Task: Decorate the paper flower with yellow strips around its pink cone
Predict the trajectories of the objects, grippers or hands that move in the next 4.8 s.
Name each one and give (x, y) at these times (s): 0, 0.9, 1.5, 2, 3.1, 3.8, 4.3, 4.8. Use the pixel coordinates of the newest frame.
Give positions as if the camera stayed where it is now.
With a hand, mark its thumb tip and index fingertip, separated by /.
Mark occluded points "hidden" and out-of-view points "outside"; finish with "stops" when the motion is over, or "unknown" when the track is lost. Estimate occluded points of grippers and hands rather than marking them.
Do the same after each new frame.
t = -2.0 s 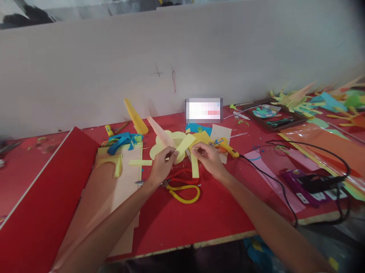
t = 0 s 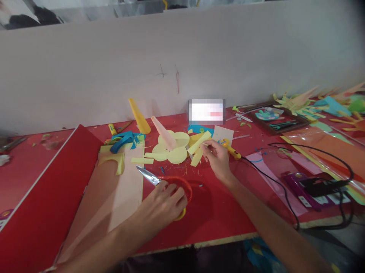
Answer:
scissors with red and yellow handles: (165, 187) (136, 171) stops
pale yellow paper strip: (197, 156) (186, 169) (194, 160) (200, 153) (210, 148) (194, 156) (192, 155) (192, 158)
pale yellow paper strip: (199, 143) (178, 162) (182, 165) (184, 165) hidden (166, 154) stops
left hand: (177, 200)/(183, 198) (172, 154)/(173, 149) (178, 167)/(180, 163) (175, 168)/(176, 168) (189, 147)/(198, 144) (189, 161)/(186, 150) (187, 160)/(189, 163) (183, 160)/(185, 165)
right hand: (203, 146)/(201, 148) (187, 158)/(186, 161) (200, 147)/(201, 149) (209, 140)/(209, 143) (221, 134)/(222, 137) (198, 148)/(197, 151) (213, 138)/(219, 142) (224, 150)/(231, 147)

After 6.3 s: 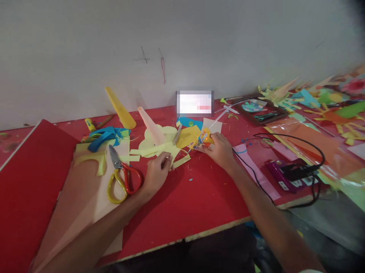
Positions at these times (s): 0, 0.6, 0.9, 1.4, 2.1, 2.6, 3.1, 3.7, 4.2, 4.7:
yellow hot glue gun: (205, 138) (201, 140) (201, 141) (201, 141) (203, 142) (215, 137) stops
pale yellow paper strip: (181, 162) (180, 163) (180, 163) (181, 161) (182, 161) (180, 161) (180, 162) (180, 162) (175, 151) (180, 141)
left hand: (172, 156)/(172, 163) (172, 161)/(172, 165) (172, 161)/(172, 164) (174, 160)/(176, 164) (177, 161)/(177, 164) (180, 165)/(176, 160) (173, 164)/(170, 165) (171, 168)/(169, 168) (171, 154)/(171, 158) (177, 152)/(174, 158)
right hand: (203, 144)/(207, 140) (200, 146)/(203, 142) (200, 145)/(203, 144) (201, 145)/(204, 145) (201, 148)/(205, 142) (212, 141)/(217, 136) (218, 135)/(217, 135) (218, 137)/(214, 137) (212, 137)/(209, 140) (175, 142)/(173, 149)

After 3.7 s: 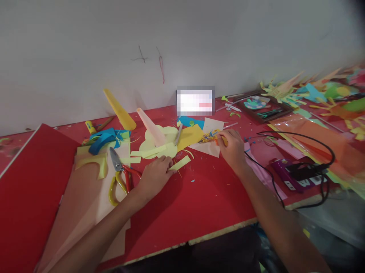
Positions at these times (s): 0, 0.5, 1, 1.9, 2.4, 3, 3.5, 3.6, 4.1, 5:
pale yellow paper strip: (181, 163) (176, 152) (181, 142) (185, 144) (183, 148) (181, 146) (183, 148) (183, 148) (180, 145) (183, 147)
left hand: (173, 169)/(171, 169) (172, 155)/(172, 159) (178, 153)/(176, 160) (181, 156)/(177, 161) stops
right hand: (220, 137)/(216, 137) (214, 137)/(211, 140) (175, 143)/(174, 150) (180, 144)/(179, 151) (185, 140)/(188, 151) (200, 134)/(192, 137) (185, 140)/(185, 152) (188, 138)/(189, 150) (199, 132)/(188, 136) (199, 134)/(197, 142)

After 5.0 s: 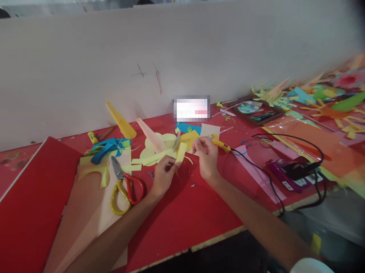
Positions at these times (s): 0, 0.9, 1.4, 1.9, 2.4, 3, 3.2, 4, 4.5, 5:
pale yellow paper strip: (152, 159) (152, 159) (152, 159) (152, 159) (152, 159) (155, 156) (156, 157) (185, 161) (187, 159) (189, 170)
left hand: (179, 161)/(175, 167) (179, 161)/(178, 167) (177, 162)/(175, 169) (177, 165)/(176, 169) (179, 164)/(175, 171) (156, 154)/(156, 155) (151, 159)/(152, 157) (177, 163)/(178, 165) (169, 156)/(168, 158) (183, 172)/(184, 174)
right hand: (195, 140)/(194, 147) (187, 145)/(186, 149) (180, 152)/(179, 148) (177, 157)/(175, 162) (180, 152)/(184, 159) (184, 144)/(184, 132) (184, 150)/(177, 144) (186, 163)/(181, 159) (192, 159)/(187, 155) (194, 165)/(186, 164)

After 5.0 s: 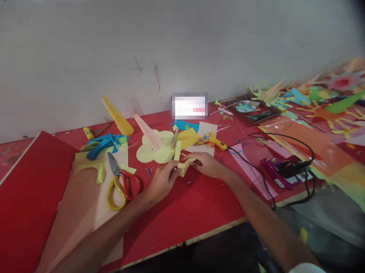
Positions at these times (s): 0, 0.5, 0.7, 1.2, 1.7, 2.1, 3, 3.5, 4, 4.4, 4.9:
yellow hot glue gun: (212, 140) (212, 140) (212, 141) (215, 134) (204, 141) (202, 142) (208, 141) stops
pale yellow paper strip: (185, 167) (178, 165) stops
pale yellow paper strip: (160, 154) (158, 156) (150, 160) stops
left hand: (179, 169)/(180, 171) (174, 163)/(171, 168) (174, 163)/(170, 170) (170, 168)/(176, 169) (173, 165)/(177, 166) (174, 164)/(177, 166) (174, 164)/(178, 164) (176, 167)/(175, 163) (173, 164)/(172, 166) (172, 165)/(171, 166) (171, 167)/(171, 167)
right hand: (190, 163)/(183, 161) (211, 139)/(215, 139) (210, 144)/(218, 141) (209, 141)/(217, 135) (203, 147)/(206, 143) (204, 147)/(204, 144) (205, 146)/(211, 138) (209, 141)/(208, 136) (208, 141)/(206, 139) stops

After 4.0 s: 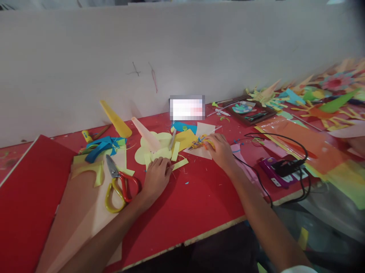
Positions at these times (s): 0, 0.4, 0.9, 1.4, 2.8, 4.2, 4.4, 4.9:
pale yellow paper strip: (180, 164) (180, 165) (179, 165) (178, 161) (174, 150) (178, 149) (177, 148) (174, 155)
pale yellow paper strip: (127, 171) (127, 171) (127, 171) (127, 171) (127, 171) (127, 171) (127, 171) (132, 166)
left hand: (171, 165)/(170, 168) (171, 166)/(169, 168) (169, 168)/(169, 168) (170, 166)/(173, 167) (172, 154)/(173, 157) (175, 158)/(176, 162) (168, 154)/(171, 150) (150, 164)/(138, 169)
right hand: (206, 142)/(204, 140) (205, 142)/(203, 140) (205, 143)/(202, 141) (206, 140)/(204, 142) (186, 139)/(185, 150) (185, 140)/(185, 148) (194, 134)/(191, 139) (213, 134)/(209, 139)

